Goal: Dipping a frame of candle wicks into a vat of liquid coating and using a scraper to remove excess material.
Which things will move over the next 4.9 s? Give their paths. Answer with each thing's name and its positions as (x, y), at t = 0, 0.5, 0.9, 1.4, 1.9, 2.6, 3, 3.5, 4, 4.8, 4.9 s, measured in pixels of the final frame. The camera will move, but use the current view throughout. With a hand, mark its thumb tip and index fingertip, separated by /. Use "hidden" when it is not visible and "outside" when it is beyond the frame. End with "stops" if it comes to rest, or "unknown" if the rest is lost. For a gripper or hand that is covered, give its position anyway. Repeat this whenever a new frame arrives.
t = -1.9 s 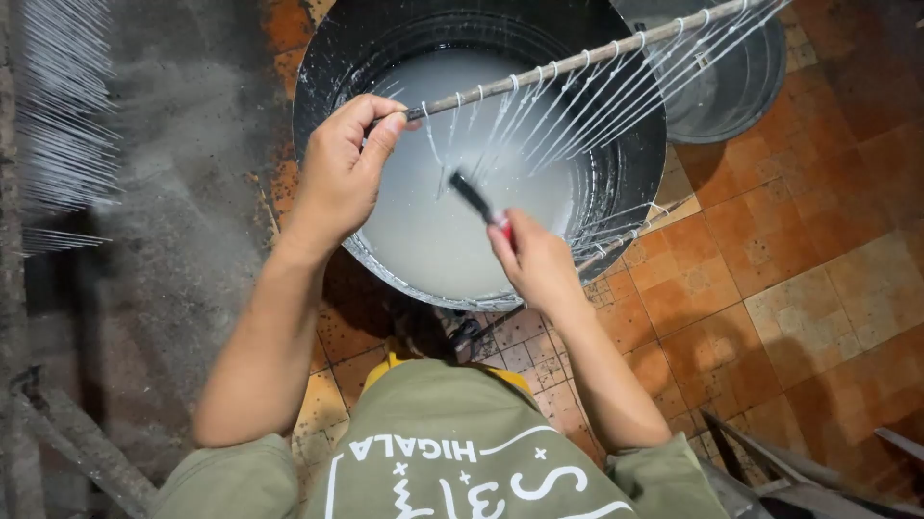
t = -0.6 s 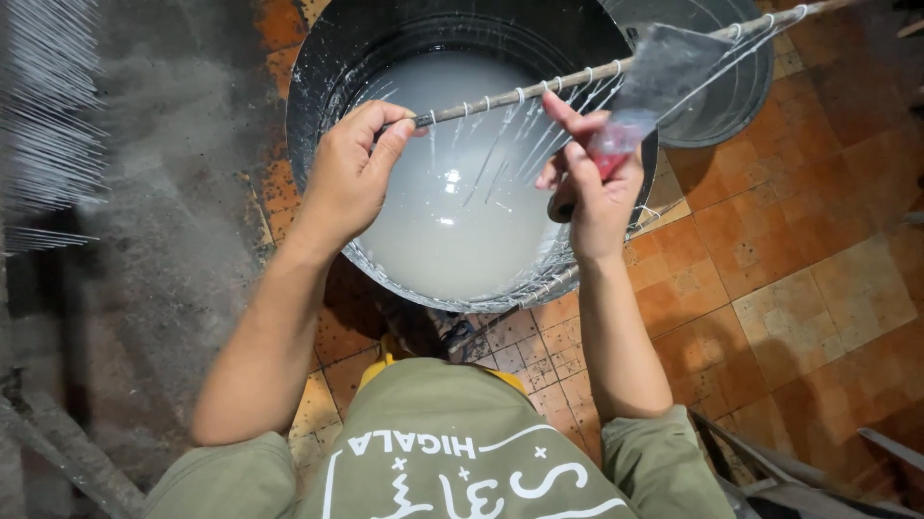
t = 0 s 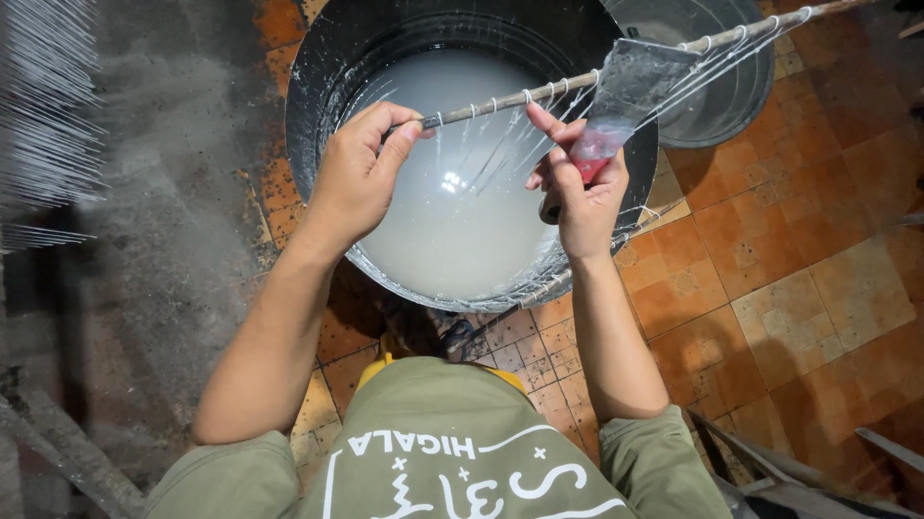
wooden rod with hanging wicks: (592, 81) (583, 88) (566, 97) (580, 93) (594, 73) (589, 58) (596, 55) (604, 79) (590, 90) (595, 69) (594, 61)
scraper with red and wooden handle: (602, 138) (598, 135) (584, 142) (602, 137) (540, 182) (488, 206) (518, 242) (640, 122) (626, 124) (575, 188) (552, 195)
left hand: (413, 120)/(429, 131) (413, 125)/(429, 134) (415, 131)/(427, 140) (413, 132)/(426, 140) (405, 127)/(421, 136) (405, 111)/(420, 124) (403, 103)/(418, 117) (412, 122)/(425, 134) (409, 131)/(423, 141) (399, 122)/(414, 133) (393, 117)/(409, 125)
right hand: (551, 150)/(559, 135) (547, 147)/(558, 132) (537, 151)/(551, 137) (551, 146)/(560, 134) (524, 188)/(531, 187) (485, 215)/(496, 222) (523, 273)/(527, 256) (589, 123)/(595, 96) (594, 138)/(591, 87) (558, 189)/(557, 187) (540, 199)/(541, 209)

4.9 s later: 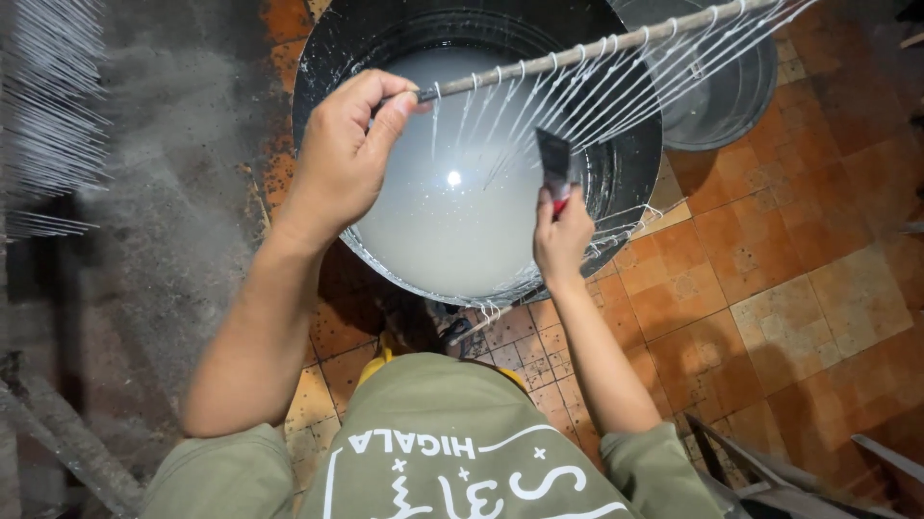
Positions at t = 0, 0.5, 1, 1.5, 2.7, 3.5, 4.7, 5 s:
wooden rod with hanging wicks: (606, 46) (580, 16) (570, 10) (583, 8) (609, 11) (626, 22) (625, 27) (640, 31)
scraper with red and wooden handle: (557, 189) (505, 182) (530, 184) (503, 228) (482, 193) (543, 162) (538, 219) (600, 189)
left hand: (406, 98)/(421, 108) (381, 22)/(402, 37) outside/(412, 7) outside (445, 23)/(456, 47) (448, 28)/(463, 47) (443, 28)/(465, 41) (450, 34)/(458, 53)
right hand: (545, 192)/(546, 203) (499, 191)/(512, 202) (523, 192)/(531, 204) (500, 235)/(514, 246) (478, 202)/(492, 214) (533, 173)/(536, 196) (530, 224)/(540, 235) (592, 197)/(597, 208)

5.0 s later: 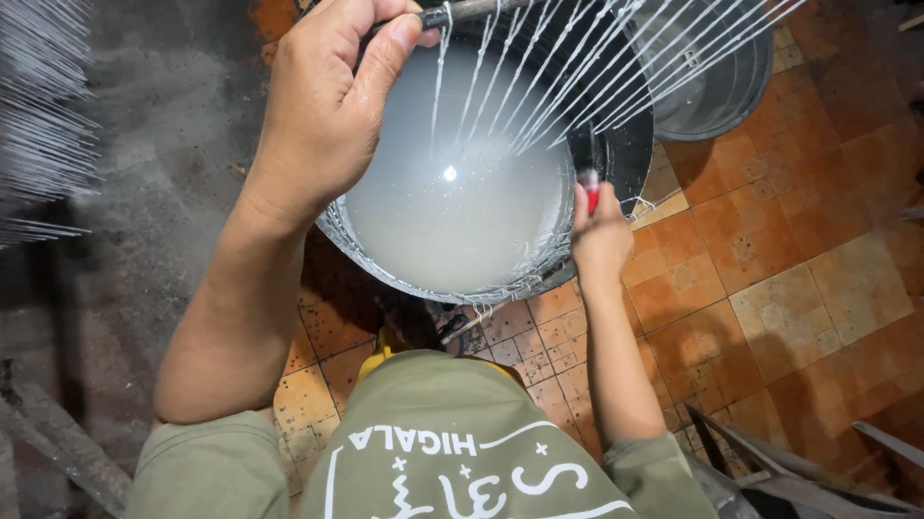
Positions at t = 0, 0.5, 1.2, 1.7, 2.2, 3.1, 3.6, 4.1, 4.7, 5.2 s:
wooden rod with hanging wicks: (603, 14) (589, 4) outside outside outside (546, 52) (413, 84) (1, 240) outside outside
scraper with red and wooden handle: (588, 180) (568, 189) (523, 170) (496, 215) (478, 191) (627, 15) (510, 32) (144, 138) outside outside
left hand: (409, 23)/(419, 42) (394, 23)/(405, 40) (363, 17)/(376, 39) (367, 4)/(380, 27) (377, 5)/(390, 31) (344, 114)/(360, 122) (191, 183)/(211, 194) outside outside outside
right hand: (579, 189)/(585, 200) (564, 199)/(574, 227) (512, 177)/(526, 196) (488, 223)/(510, 235) (472, 199)/(492, 212) (551, 34)/(576, 14) (436, 56)/(448, 41) (89, 158)/(47, 135) outside outside

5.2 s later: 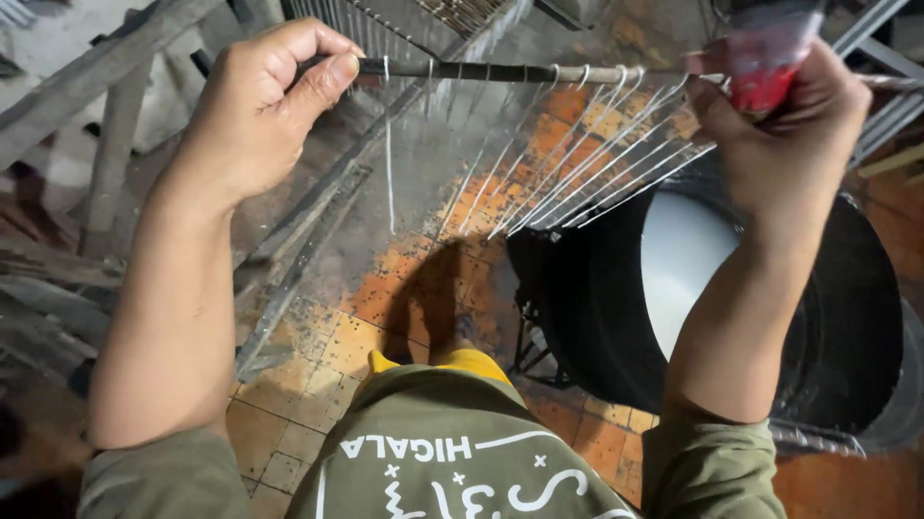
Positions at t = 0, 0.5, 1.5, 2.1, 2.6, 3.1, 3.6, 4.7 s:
wooden rod with hanging wicks: (614, 75) outside outside outside outside outside outside (288, 17)
scraper with red and wooden handle: (768, 58) outside outside outside (248, 59) (263, 120) outside outside
left hand: (351, 62)/(356, 71) outside outside outside outside outside outside outside
right hand: (694, 77)/(718, 51) outside outside outside (246, 65)/(250, 72) (261, 119)/(282, 132) outside/(380, 9) outside

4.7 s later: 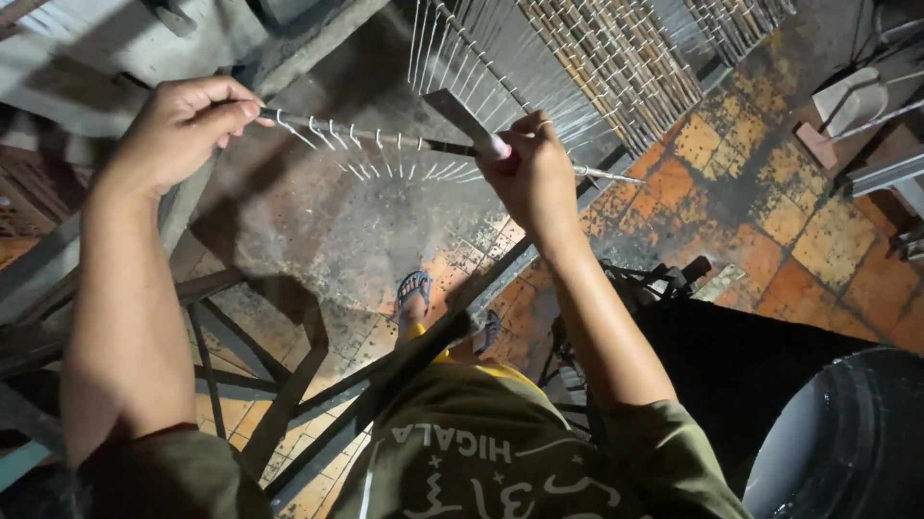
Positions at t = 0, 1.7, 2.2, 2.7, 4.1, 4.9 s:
wooden rod with hanging wicks: (433, 146) (481, 115) (487, 102) (496, 113) hidden hidden
scraper with red and wooden handle: (491, 141) (617, 232) (612, 226) (622, 243) outside outside
left hand: (253, 111)/(260, 116) outside unknown
right hand: (478, 149)/(488, 146) (593, 212)/(591, 227) (587, 210)/(589, 217) (601, 224)/(604, 239) outside outside

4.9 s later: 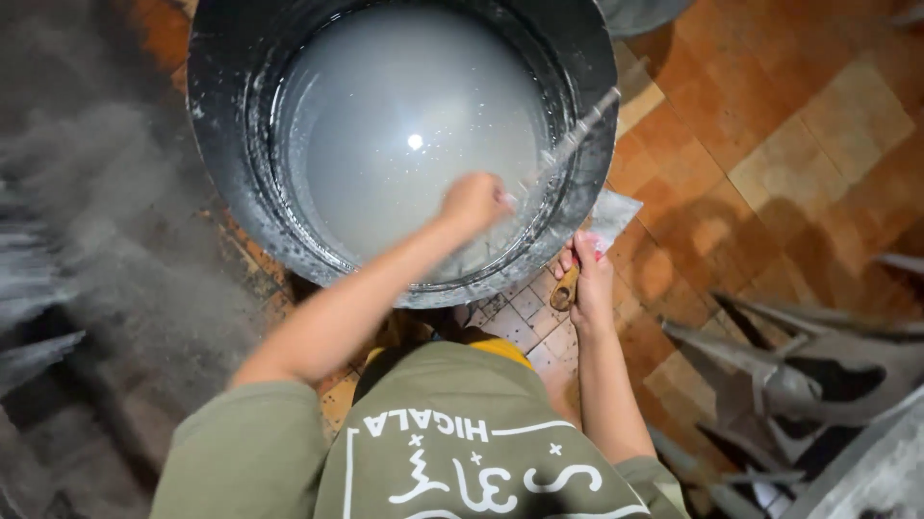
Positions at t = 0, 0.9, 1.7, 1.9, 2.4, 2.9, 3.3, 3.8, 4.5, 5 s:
wooden rod with hanging wicks: (541, 173) (454, 136) (457, 139) (456, 129) (451, 136) (453, 140) (452, 130) (373, 35) (333, 50) (345, 63)
scraper with red and wooden handle: (592, 247) (558, 208) (548, 213) (550, 215) (551, 209) (547, 208) (553, 207) outside outside (514, 24)
left hand: (509, 212)/(499, 209) (432, 158)/(428, 159) (436, 169)/(432, 167) (435, 162)/(431, 158) (431, 166)/(427, 164) (433, 170)/(429, 168) (428, 160)/(424, 157) (338, 59)/(339, 56) (308, 56)/(310, 61) (371, 75)/(349, 32)
right hand: (578, 232)/(568, 244) (536, 210)/(545, 200) (529, 215)/(537, 209) (530, 216)/(538, 210) (533, 212)/(540, 206) (530, 211)/(537, 205) (526, 207)/(535, 208) (528, 7)/outside (481, 27)/(472, 10) (491, 67)/(489, 51)

